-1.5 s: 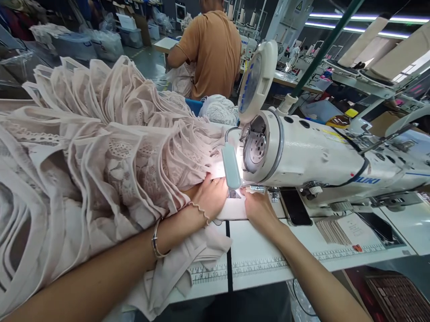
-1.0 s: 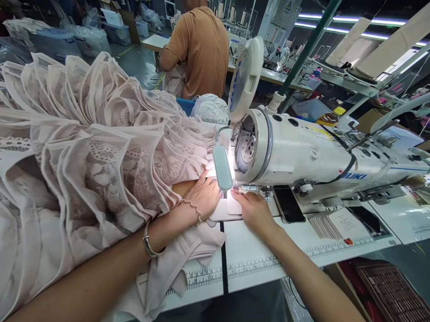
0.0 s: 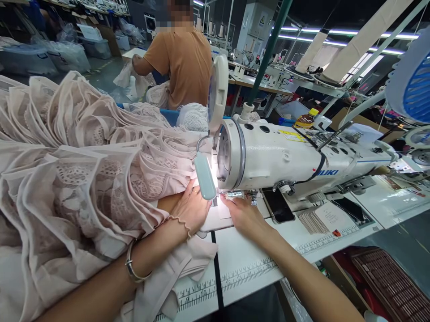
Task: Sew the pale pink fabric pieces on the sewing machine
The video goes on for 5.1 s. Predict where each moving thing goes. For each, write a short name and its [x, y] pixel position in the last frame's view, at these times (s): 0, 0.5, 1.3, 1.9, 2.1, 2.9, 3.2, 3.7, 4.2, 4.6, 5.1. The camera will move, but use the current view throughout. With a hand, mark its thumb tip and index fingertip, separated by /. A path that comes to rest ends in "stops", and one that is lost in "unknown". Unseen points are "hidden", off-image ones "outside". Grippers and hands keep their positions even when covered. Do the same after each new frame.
pale pink lace bra: [212, 216] [213, 216] [200, 203] [168, 187] [168, 187] [215, 215] stops
pale pink lace bra: [193, 252] [193, 252] [193, 252] [189, 234] [195, 225] [201, 239] stops
left hand: [207, 199]/[213, 195] [207, 199]/[212, 195] [200, 199]/[206, 204] [188, 288]/[181, 303] [171, 242]/[189, 232] [206, 201]/[208, 198] [206, 205]/[211, 195] [205, 206]/[211, 198] stops
right hand: [236, 208]/[221, 198] [236, 208]/[221, 199] [224, 211]/[219, 206] [220, 235]/[227, 241] [224, 233]/[234, 241] [237, 203]/[227, 202] [234, 208]/[225, 204] [235, 209]/[221, 198] [233, 209]/[220, 199] [233, 207]/[221, 201] [228, 206]/[221, 200]

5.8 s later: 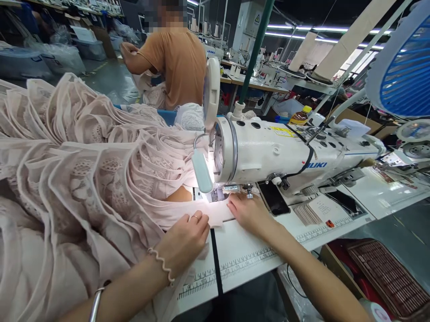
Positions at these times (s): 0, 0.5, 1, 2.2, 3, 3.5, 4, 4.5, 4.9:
pale pink lace bra: [178, 212] [175, 209] [182, 207] [186, 205] [183, 208] [184, 208] [181, 214] [181, 211] [181, 208]
small pale pink fabric tab: [322, 208] [316, 209] [246, 224] [227, 211] [221, 209] [223, 210] [221, 214] [222, 212] [224, 210]
left hand: [200, 229]/[203, 235] [196, 226]/[216, 221] [203, 222]/[214, 214] [189, 219]/[207, 211] [203, 212]/[216, 203] [208, 219]/[222, 208] [211, 214]/[216, 212] [213, 216]/[221, 205] [212, 214]/[221, 204]
right hand: [233, 204]/[234, 205] [315, 202]/[314, 206] [253, 207]/[249, 204] [235, 210]/[232, 213] [225, 199]/[224, 205] [225, 200]/[222, 204] [228, 205]/[215, 199] [234, 204]/[217, 197] [234, 202]/[217, 197]

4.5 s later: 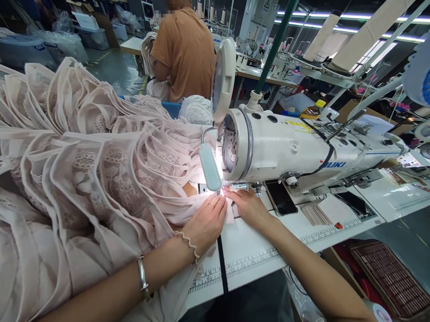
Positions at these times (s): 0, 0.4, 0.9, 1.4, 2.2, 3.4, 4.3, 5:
pale pink lace bra: [187, 207] [186, 204] [185, 202] [185, 202] [190, 188] [189, 189] [188, 187] [186, 183]
small pale pink fabric tab: [228, 209] [230, 208] [229, 207] [229, 206] [227, 198] stops
left hand: [219, 212]/[227, 202] [218, 211]/[227, 201] [216, 207]/[226, 198] [215, 206]/[226, 197] [210, 199]/[218, 195] [215, 205]/[219, 205] [203, 209]/[218, 202] [204, 203]/[217, 200]
right hand: [240, 201]/[223, 193] [240, 199]/[222, 193] [239, 199]/[222, 193] [237, 198]/[222, 195] [240, 199]/[225, 197] [241, 199]/[227, 201] [239, 206]/[224, 210] [238, 205]/[223, 205]

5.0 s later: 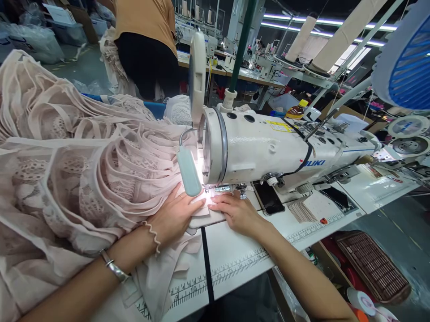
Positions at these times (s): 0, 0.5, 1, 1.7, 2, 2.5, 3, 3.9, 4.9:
pale pink lace bra: [169, 188] [169, 184] [164, 185] [188, 218] [194, 216] [195, 215] [198, 214] [165, 186] [170, 196]
pale pink lace bra: hidden hidden hidden [176, 255] [176, 255] [176, 255] [176, 255] [176, 255] [167, 219]
small pale pink fabric tab: [211, 200] [207, 198] [207, 196] [219, 206] [217, 207] [216, 206] [215, 205] hidden hidden
left hand: [189, 209]/[204, 204] [194, 200]/[204, 199] [196, 196]/[204, 195] [191, 197]/[196, 194] [191, 198]/[197, 194] [191, 198]/[196, 193] [189, 196]/[195, 194] [186, 200]/[190, 204] [203, 226]/[196, 235]
right hand: [225, 208]/[210, 209] [225, 205]/[208, 200] [227, 203]/[210, 196] [228, 201]/[216, 201] [229, 203]/[212, 195] [227, 204]/[211, 194] [224, 203]/[211, 194] [228, 201]/[217, 203] [321, 202]/[318, 208]

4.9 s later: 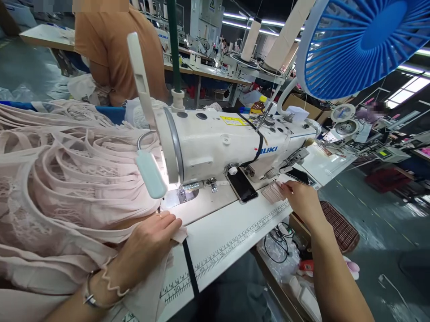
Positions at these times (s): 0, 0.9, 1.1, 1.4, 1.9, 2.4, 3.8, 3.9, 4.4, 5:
pale pink lace bra: [138, 229] [149, 216] [146, 217] [147, 218] [147, 217] [147, 217] [143, 214] [143, 214] [142, 214] [144, 198]
small pale pink fabric tab: [284, 186] [193, 210] [190, 208] [190, 210] [191, 208] [190, 211] [193, 210] [193, 210] [193, 210] [185, 203]
left hand: [179, 227]/[173, 238] [175, 224]/[185, 208] [173, 221]/[184, 207] [170, 224]/[188, 208] [174, 222]/[190, 208] [179, 218]/[187, 213] [174, 218]/[189, 202] [175, 218]/[189, 202] [173, 217]/[188, 201] [167, 206]/[175, 207]
right hand: [284, 183]/[283, 188] [200, 208]/[201, 210] [193, 201]/[195, 204] [194, 198]/[195, 205] [193, 199]/[193, 204] [198, 203]/[183, 201] [199, 200]/[188, 200] [198, 200]/[188, 200] [201, 201]/[188, 199] [201, 203]/[185, 204]

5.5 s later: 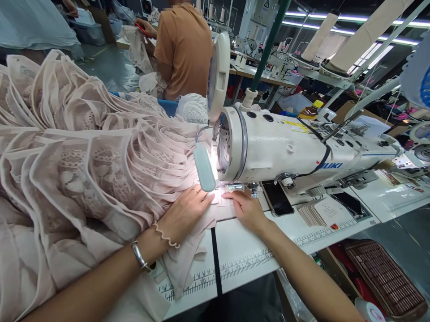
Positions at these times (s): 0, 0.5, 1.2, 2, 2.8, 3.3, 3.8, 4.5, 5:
pale pink lace bra: [185, 186] [184, 190] [184, 189] [180, 185] [182, 183] [206, 210] [211, 209] stops
left hand: [203, 201]/[213, 200] [214, 205]/[215, 206] [203, 207]/[211, 209] [203, 202]/[211, 203] [209, 197]/[209, 196] [209, 195]/[211, 188] stops
right hand: [236, 198]/[222, 196] [236, 199]/[222, 199] [233, 207]/[219, 212] [233, 205]/[217, 202] [234, 202]/[218, 194] [235, 198]/[224, 192] [238, 204]/[220, 193] stops

